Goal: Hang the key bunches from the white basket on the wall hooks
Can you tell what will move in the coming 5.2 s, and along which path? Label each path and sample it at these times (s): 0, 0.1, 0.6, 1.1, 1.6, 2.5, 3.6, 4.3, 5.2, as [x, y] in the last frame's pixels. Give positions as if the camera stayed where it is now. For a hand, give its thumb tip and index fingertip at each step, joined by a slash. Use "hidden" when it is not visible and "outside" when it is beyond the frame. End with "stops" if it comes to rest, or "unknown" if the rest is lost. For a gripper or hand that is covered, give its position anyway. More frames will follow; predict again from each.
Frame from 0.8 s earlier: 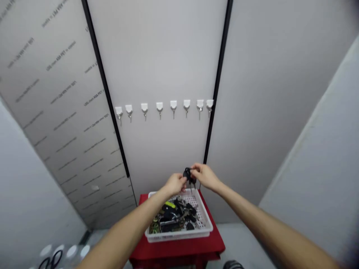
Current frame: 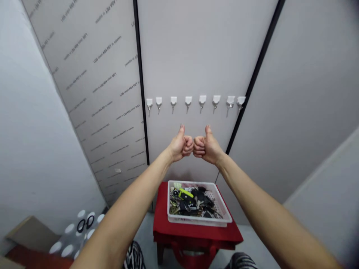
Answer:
key bunch with green tag and black strap: [184, 192] [184, 192] [178, 189] [188, 179] [198, 165] [175, 166] [155, 141] [154, 137] [150, 144]
left hand: [183, 124]/[187, 144] [181, 126]/[186, 146] [172, 185]/[175, 183] [187, 185]/[189, 176] [192, 178]/[191, 180] [174, 153]/[175, 157] unknown
right hand: [210, 124]/[205, 144] [207, 127]/[202, 146] [179, 187]/[181, 190] [188, 169]/[186, 173] [203, 153]/[201, 158] [176, 155]/[171, 154] [147, 118]/[147, 119] [155, 130]/[156, 128] [191, 197]/[188, 195]

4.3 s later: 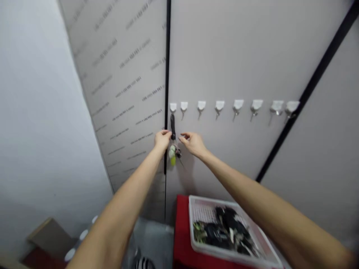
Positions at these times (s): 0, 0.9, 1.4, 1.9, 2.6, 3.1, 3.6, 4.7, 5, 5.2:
black car fob with braided strap: hidden [211, 222] [217, 222] [233, 215] [221, 185] [188, 140] [185, 136] stops
left hand: [171, 134]/[172, 134] [207, 223]/[208, 219] [233, 251]/[229, 249] unknown
right hand: [180, 140]/[180, 138] [224, 227]/[219, 223] [228, 248]/[224, 236] [244, 216]/[235, 217] [225, 174]/[220, 171] [190, 123]/[187, 125] [184, 119]/[183, 122] [224, 234]/[218, 224] [221, 233]/[217, 228] [219, 234]/[214, 229]

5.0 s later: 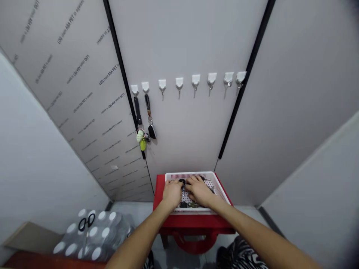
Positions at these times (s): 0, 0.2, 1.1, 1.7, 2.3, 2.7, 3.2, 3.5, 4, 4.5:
black keys on silver clip: hidden [183, 186] [175, 154] [165, 111] stops
small ring of mixed keys: hidden hidden hidden hidden hidden [189, 186] [187, 187] [188, 184] [180, 184] [182, 175]
left hand: [180, 186]/[184, 187] [179, 186]/[183, 188] [173, 150]/[177, 153] [162, 105]/[164, 106] [180, 177]/[182, 174] [188, 193]/[189, 185] [186, 189]/[187, 183] [188, 188]/[187, 184] [181, 181]/[181, 179] [182, 170]/[181, 171]
right hand: [189, 195]/[186, 192] [186, 196]/[184, 193] [173, 144]/[172, 147] [160, 95]/[162, 98] [195, 175]/[191, 175] [202, 193]/[196, 185] [201, 172]/[200, 174] [203, 181]/[204, 186] [194, 186]/[185, 178] [184, 171]/[184, 174]

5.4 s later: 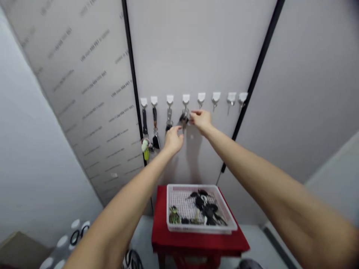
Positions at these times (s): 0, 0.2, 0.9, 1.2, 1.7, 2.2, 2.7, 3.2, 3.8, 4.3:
small ring of mixed keys: [185, 129] [185, 118] stops
black and brass keys on silver clip: hidden hidden [200, 205] [198, 205] [200, 206] [193, 207] [194, 200] [201, 145] [198, 125] [197, 125]
left hand: [181, 136]/[182, 128] [185, 168]/[187, 161] [190, 208]/[191, 205] [193, 209]/[193, 205] [193, 209]/[191, 205] [189, 209]/[190, 205] [189, 203]/[192, 200] [202, 152]/[202, 146] [196, 148]/[196, 141] [194, 211]/[196, 205]

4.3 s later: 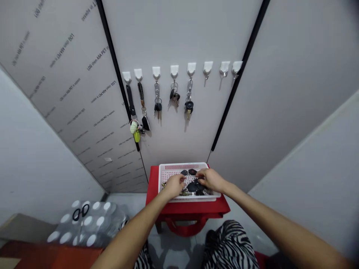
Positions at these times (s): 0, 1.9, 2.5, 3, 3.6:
bunch of round black-headed keys: [194, 186] [206, 92] stops
bunch of narrow black-headed keys: [203, 185] [203, 185] [201, 182] [198, 181] [195, 166]
left hand: [183, 184]/[186, 179] [202, 110]/[199, 101] [190, 187]/[193, 183] [189, 186]/[192, 181] [189, 160]/[193, 160]
right hand: [200, 180]/[196, 180] [212, 86]/[208, 88] [206, 183]/[203, 182] [202, 182]/[201, 184] [203, 162]/[203, 164]

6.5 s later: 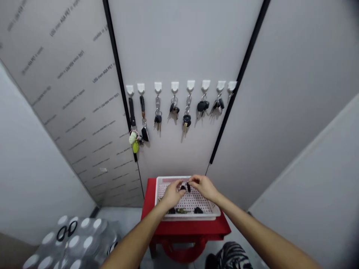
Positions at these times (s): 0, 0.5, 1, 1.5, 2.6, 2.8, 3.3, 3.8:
key bunch with green tag and black strap: [134, 134] [134, 134] [134, 134] [134, 134] [133, 125] [135, 125] [133, 107] [140, 130]
black keys on silver clip: [158, 115] [158, 115] [158, 115] [158, 115] [158, 113] [155, 115] [157, 113] [168, 148]
black key and fob on ring: [186, 187] [230, 121] [230, 105] stops
left hand: [183, 192]/[184, 182] [228, 130]/[228, 119] [230, 117]/[229, 112] [188, 156]/[187, 149] [143, 123]/[126, 114] [136, 123]/[131, 115] [142, 99]/[145, 95] [146, 112]/[140, 111]
right hand: [190, 183]/[189, 185] [235, 112]/[234, 113] [235, 97]/[232, 100] [198, 152]/[196, 152] [153, 112]/[157, 110] [155, 109]/[156, 114] [151, 102]/[153, 108] [165, 137]/[166, 141]

